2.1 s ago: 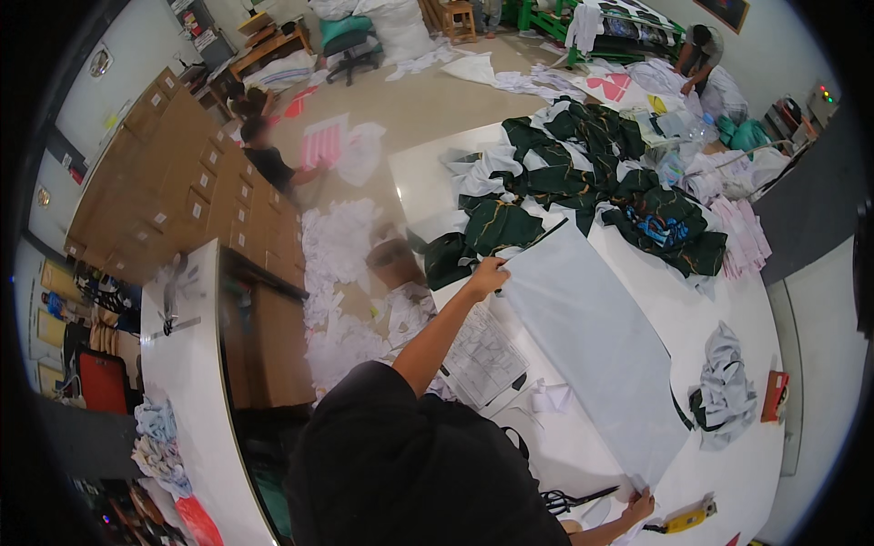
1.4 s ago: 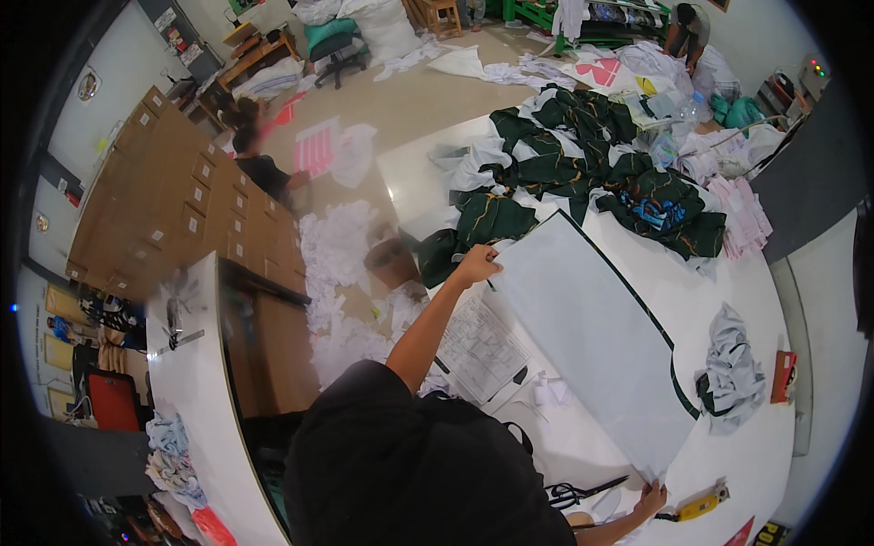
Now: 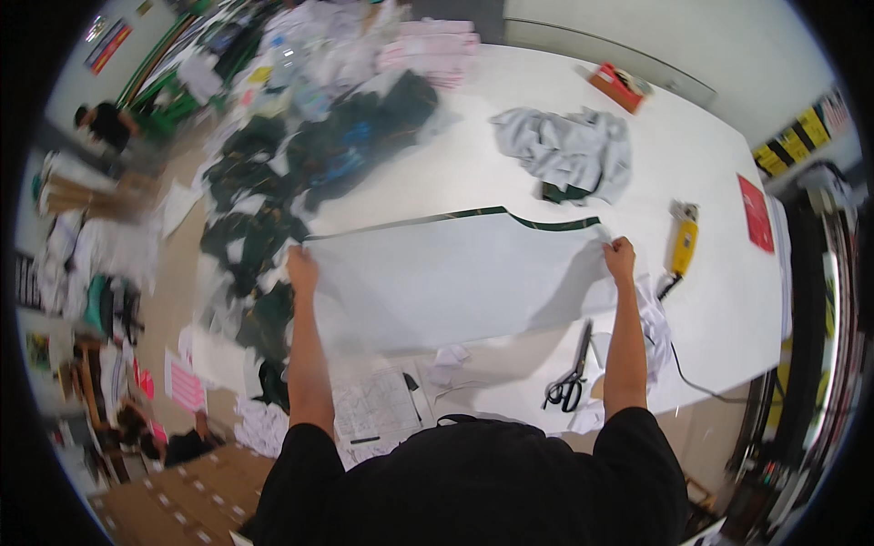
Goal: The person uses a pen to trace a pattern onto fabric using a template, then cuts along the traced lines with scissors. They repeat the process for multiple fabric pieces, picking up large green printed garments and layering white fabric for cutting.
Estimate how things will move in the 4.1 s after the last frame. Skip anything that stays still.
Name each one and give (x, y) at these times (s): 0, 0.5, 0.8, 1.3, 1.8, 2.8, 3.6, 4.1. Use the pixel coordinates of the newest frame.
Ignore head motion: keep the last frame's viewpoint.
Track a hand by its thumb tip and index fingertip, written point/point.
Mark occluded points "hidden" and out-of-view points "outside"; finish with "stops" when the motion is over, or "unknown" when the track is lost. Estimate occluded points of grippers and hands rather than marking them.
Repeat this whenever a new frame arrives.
light grey fabric panel with green underside: (453, 280) (458, 281) (457, 277) (452, 276) (451, 273) (459, 264) (453, 250) (453, 250)
left hand: (306, 248)/(302, 248) (316, 233)/(310, 239) (312, 225)/(305, 239) (307, 231)/(300, 233) (303, 232)/(293, 234) (319, 250)/(311, 245) (507, 371)/(503, 353) unknown
right hand: (605, 245)/(612, 246) (602, 236)/(608, 243) (604, 228)/(609, 238) (597, 222)/(604, 230) (599, 220)/(602, 226) (599, 273)/(608, 271) (577, 353)/(585, 341) (593, 357)/(599, 348)

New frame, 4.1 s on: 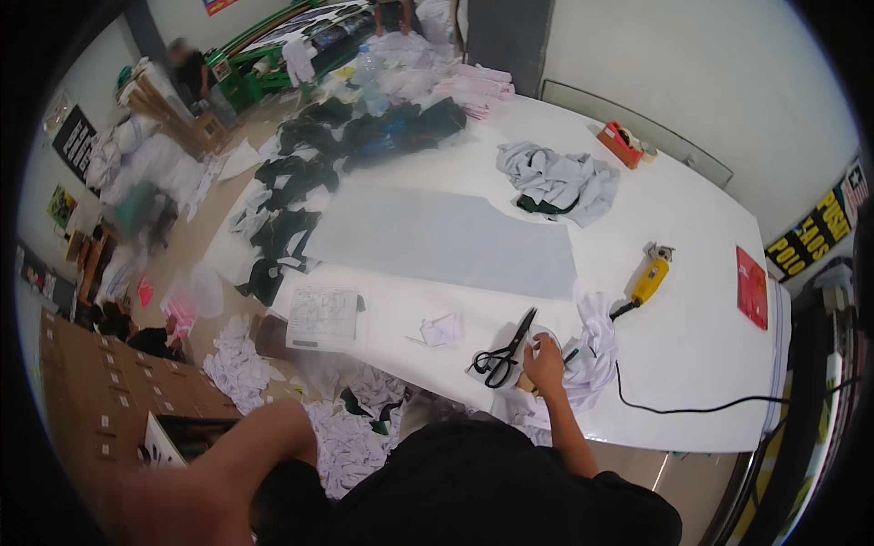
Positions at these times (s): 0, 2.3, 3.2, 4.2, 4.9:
black scissors: (507, 354) (507, 354) (505, 353) (518, 347) (557, 360)
right hand: (525, 346)/(533, 339) (468, 332)/(478, 327) (506, 366)/(515, 360) (499, 366)/(516, 362) (553, 372)/(556, 378)

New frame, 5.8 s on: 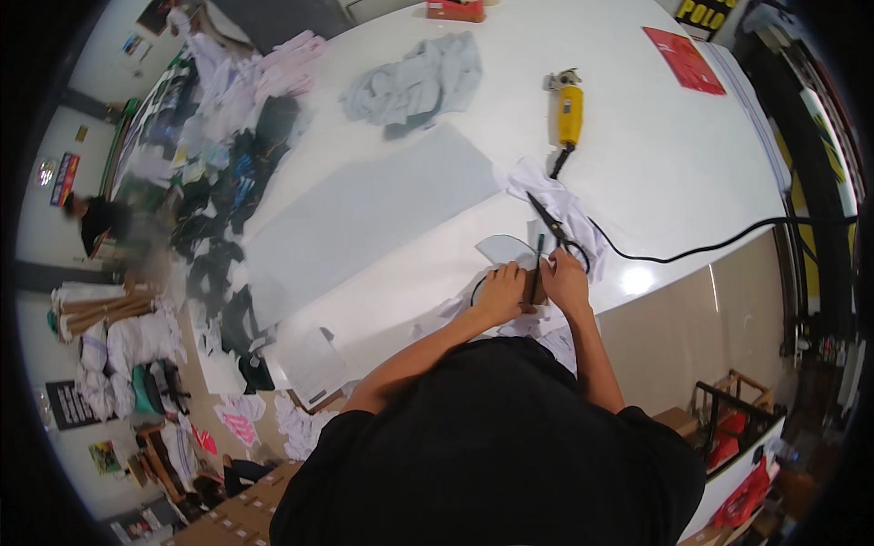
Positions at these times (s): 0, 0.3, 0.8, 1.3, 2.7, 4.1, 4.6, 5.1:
dark green pen: (538, 257) (538, 257) (541, 250) (548, 254) (488, 230) (557, 200) (529, 194) (522, 176)
brown cardboard template: (533, 287) (523, 290) (529, 286) (550, 275) (471, 252) (468, 182) (481, 182) (483, 183)
left hand: (527, 309)/(520, 276) (515, 306)/(516, 278) (516, 302)/(517, 287) (539, 295)/(532, 280) (474, 273)/(455, 246) (477, 207)/(457, 179) (491, 203)/(471, 178) (493, 205)/(472, 177)
right hand: (544, 263)/(554, 259) (524, 268)/(539, 267) (541, 274)/(551, 264) (559, 274)/(564, 260) (492, 249)/(498, 252) (546, 183)/(538, 179) (526, 197)/(522, 185) (514, 185)/(512, 169)

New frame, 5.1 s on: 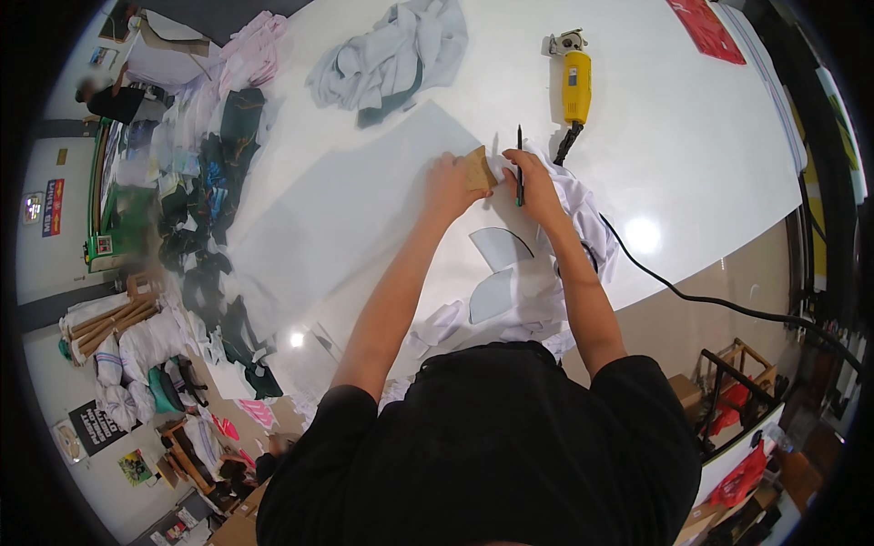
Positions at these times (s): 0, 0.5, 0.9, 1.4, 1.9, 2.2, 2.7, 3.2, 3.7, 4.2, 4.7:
dark green pen: (520, 165) (515, 162) (512, 161) (510, 161) (510, 160) (511, 160) (498, 136) (458, 164) (453, 171) (456, 156) (487, 121)
brown cardboard template: (475, 171) (476, 170) (476, 171) (470, 178) (473, 176) (472, 175) (470, 178) (467, 193) (466, 190) (465, 192) (468, 178)
left hand: (488, 196)/(463, 164) (488, 198)/(463, 167) (488, 198)/(463, 166) (459, 186)/(443, 167) (461, 195)/(456, 176) (487, 219)/(487, 188) (498, 216)/(490, 188) stops
right hand: (512, 174)/(508, 155) (504, 168)/(504, 153) (498, 173)/(501, 152) (492, 176)/(498, 153) (494, 175)/(500, 153) (497, 174)/(502, 153) (485, 140)/(477, 149) (453, 185)/(460, 182) (449, 193)/(459, 189) (451, 176)/(458, 171) (476, 135)/(483, 133)

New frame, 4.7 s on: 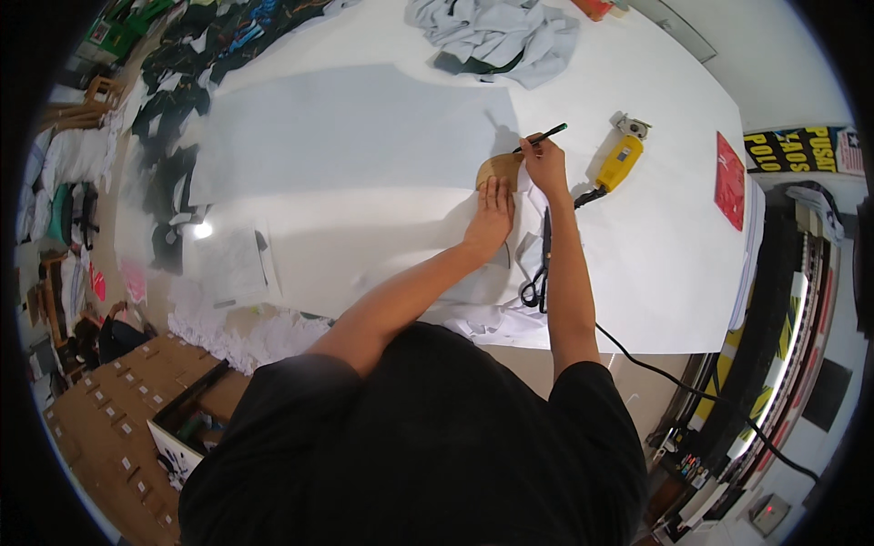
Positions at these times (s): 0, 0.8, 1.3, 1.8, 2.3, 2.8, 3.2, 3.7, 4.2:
black scissors: (539, 273) (546, 244) (544, 259) (549, 261) (501, 273) (479, 243) (486, 235) (482, 236) (478, 227)
dark green pen: (539, 138) (515, 233) stops
brown cardboard template: (497, 171) (496, 178) (503, 180) (461, 219) (408, 253) stops
left hand: (500, 218)/(505, 192) (454, 230)/(462, 209) (489, 186)/(494, 168) (457, 240)/(447, 208) (397, 247)/(394, 208) (372, 224)/(372, 184) stops
right hand: (525, 142)/(528, 145) (528, 249)/(533, 259) (530, 288)/(544, 286) (548, 281)/(544, 288) (488, 294)/(490, 303) (472, 242)/(470, 265) (476, 235)/(478, 258) (472, 240)/(476, 261) (468, 227)/(467, 250)

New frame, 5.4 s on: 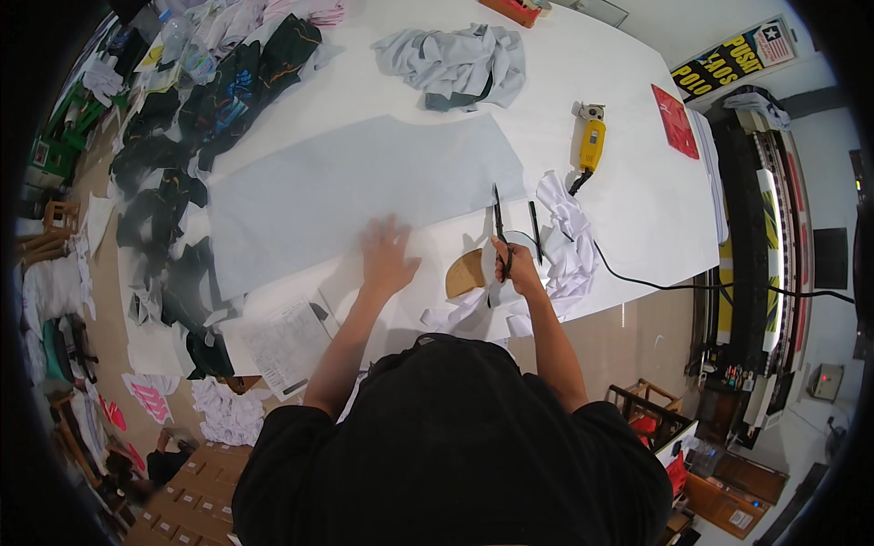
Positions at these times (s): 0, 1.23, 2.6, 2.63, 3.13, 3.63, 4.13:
black scissors: (501, 236) (491, 226) (476, 208) (476, 209) (469, 203) (473, 196) (471, 191)
right hand: (495, 239)/(500, 258) (487, 222)/(486, 243) (473, 200)/(466, 222) (473, 199)/(465, 221) (469, 192)/(457, 212) (474, 183)/(458, 203) (473, 178)/(455, 196)

